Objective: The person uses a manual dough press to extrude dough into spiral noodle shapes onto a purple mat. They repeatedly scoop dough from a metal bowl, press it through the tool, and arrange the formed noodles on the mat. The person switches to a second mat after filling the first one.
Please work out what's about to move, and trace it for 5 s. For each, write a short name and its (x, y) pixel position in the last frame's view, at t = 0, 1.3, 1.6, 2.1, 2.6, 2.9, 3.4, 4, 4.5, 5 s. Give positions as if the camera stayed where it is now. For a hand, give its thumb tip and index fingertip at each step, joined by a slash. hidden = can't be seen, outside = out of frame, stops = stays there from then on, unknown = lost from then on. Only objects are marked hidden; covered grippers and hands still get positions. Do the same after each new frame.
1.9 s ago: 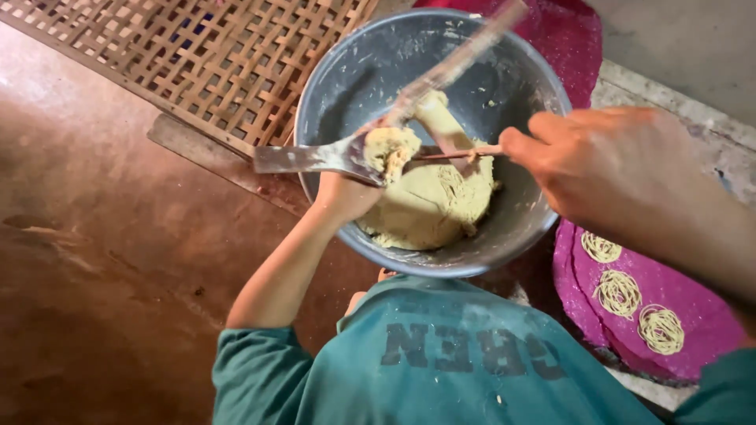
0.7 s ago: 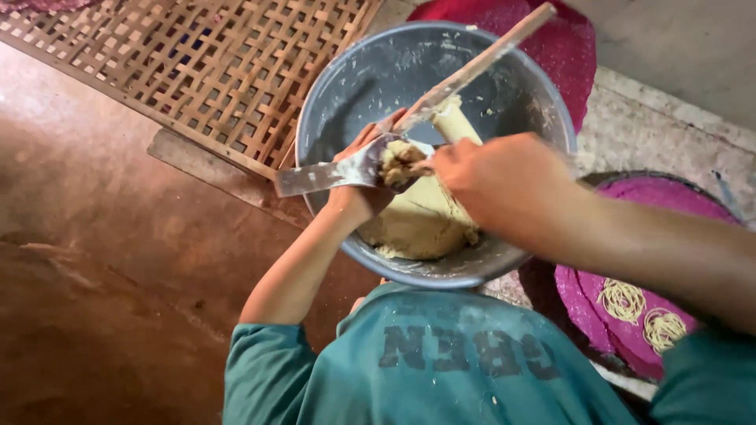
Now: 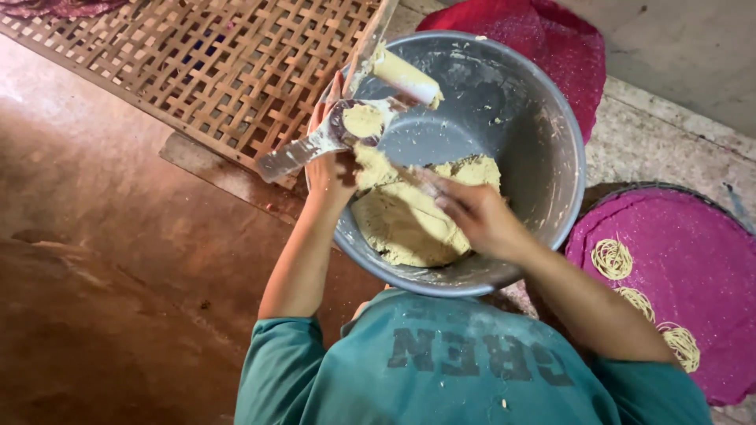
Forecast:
wooden dough press base with barrel: (348, 128) (549, 270) (635, 308) outside (696, 299) (626, 304) (609, 268) (623, 266) stops
wooden press handle with plunger: (376, 57) (665, 339) (672, 302) outside (744, 319) (655, 293) (646, 262) (662, 263) stops
thin wooden spatula: (408, 177) (394, 199) stops
round tray lined with purple mats: (667, 289) (667, 289) (667, 289) (616, 258) (635, 260) (678, 269) stops
left hand: (368, 129)/(339, 75) (574, 317)/(582, 280) (651, 339)/(666, 311) (581, 178)/(574, 160) (535, 274)/(518, 240) (582, 212)/(613, 213) (582, 175)/(599, 185) (590, 168)/(606, 180) (585, 170)/(603, 183) (587, 211)/(594, 227)
right hand: (441, 202)/(428, 174) (647, 345)/(686, 322) (695, 352)/(733, 287) outside/(730, 384) (737, 385)/(685, 356) (715, 361)/(643, 367) (672, 302)/(643, 331) (694, 292)/(671, 328) (688, 290)/(671, 331) (700, 301)/(678, 318)

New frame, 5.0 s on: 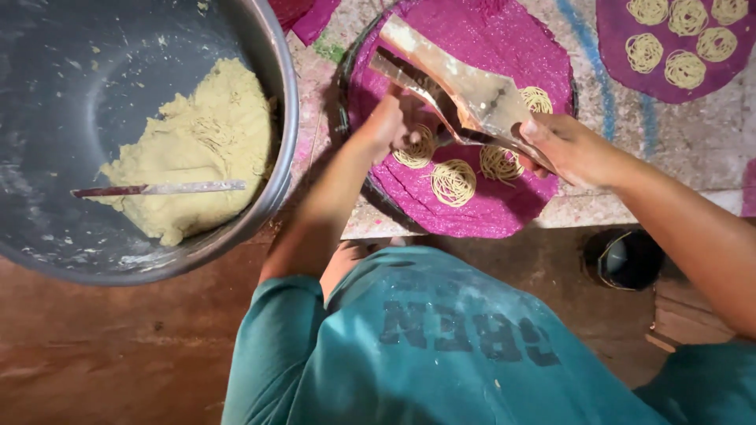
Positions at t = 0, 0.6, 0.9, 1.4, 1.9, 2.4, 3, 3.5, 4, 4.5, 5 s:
wooden dough press base with barrel: (455, 120) (482, 113) (487, 118) (480, 96) (482, 87) (506, 87) (525, 53) (189, 236) outside outside outside
wooden press handle with plunger: (484, 99) (520, 91) (518, 96) (504, 78) (510, 68) (535, 67) (551, 30) (290, 261) (103, 299) outside outside
thin wooden spatula: (158, 189) (158, 189) (158, 189) (158, 189) (158, 189) (158, 189) (158, 189) (158, 189) (158, 189) (158, 189) (120, 174)
left hand: (397, 75)/(423, 84) (399, 77)/(403, 48) (397, 5)/(423, 33) outside/(414, 18) outside outside (439, 80)/(437, 63) (316, 256)/(328, 218) (19, 284)/(37, 256) outside outside
right hand: (526, 128)/(520, 150) (553, 125)/(536, 167) (551, 112)/(550, 159) (542, 92)/(542, 131) (551, 79)/(548, 120) (573, 85)/(567, 99) (577, 69)/(574, 72) (345, 280)/(313, 138) (151, 279)/(158, 237) (130, 162)/(105, 131) (149, 185)/(158, 183)

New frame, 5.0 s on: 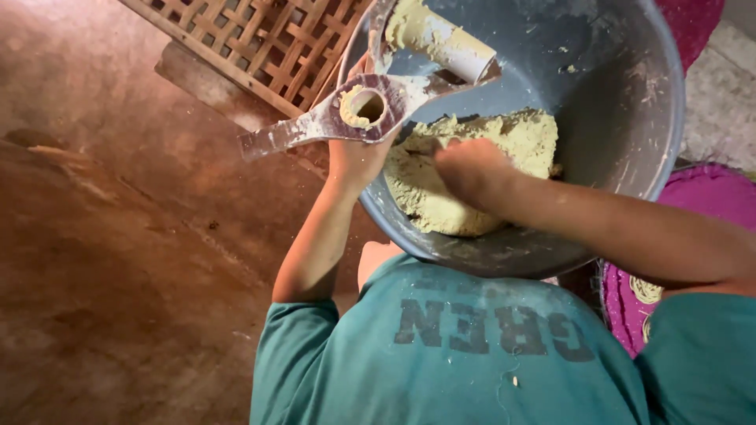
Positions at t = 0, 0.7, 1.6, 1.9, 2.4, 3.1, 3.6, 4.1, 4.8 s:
wooden dough press base with barrel: (364, 109) (414, 129) (457, 147) (440, 119) (442, 94) (451, 152) (463, 153) (410, 75) (638, 265)
wooden press handle with plunger: (402, 26) (471, 47) (530, 86) (498, 13) outside (540, 102) (551, 104) outside outside
thin wooden spatula: (431, 148) (552, 180) (618, 157) (504, 73) (501, 95) (601, 130) (603, 146) (446, 107) (429, 92)
left hand: (405, 112)/(372, 55) (445, 144)/(439, 86) (469, 160)/(486, 112) (470, 115)/(459, 87) (468, 110)/(420, 28) (476, 175)/(484, 119) (478, 169)/(496, 115) (429, 79)/(400, 18) (648, 313)/(697, 267)
right hand: (456, 173)/(459, 174) (587, 196)/(555, 186) (537, 186)/(533, 170) (580, 149)/(562, 98) (534, 144)/(522, 137) (522, 178)/(523, 169) (526, 182)/(527, 172) (500, 161)/(489, 133) outside

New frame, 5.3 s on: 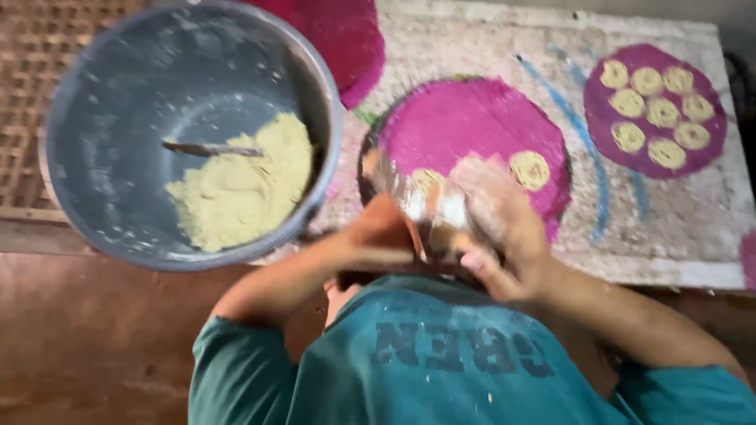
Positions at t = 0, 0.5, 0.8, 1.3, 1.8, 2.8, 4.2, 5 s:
wooden dough press base with barrel: (408, 218) (546, 165) (528, 165) (464, 195) (451, 174) (456, 164) (501, 146) (456, 164)
wooden press handle with plunger: (455, 218) (624, 175) (599, 175) (516, 169) (487, 156) (492, 151) (547, 139) (476, 145)
round tray lined with purple mats: (467, 165) (475, 166) (476, 176) (491, 148) stops
left hand: (439, 254)/(461, 210) (417, 115)/(385, 86) (399, 172)/(381, 156) (419, 108)/(459, 77) (396, 96)/(414, 93) (401, 86)/(418, 87) (320, 145)/(326, 105) (393, 93)/(410, 102)
right hand: (476, 255)/(479, 197) (588, 261)/(535, 214) (565, 241)/(548, 217) (550, 207)/(499, 232) (520, 186)/(506, 229) (522, 179)/(521, 217) (561, 180)/(524, 196) (504, 162)/(510, 196)

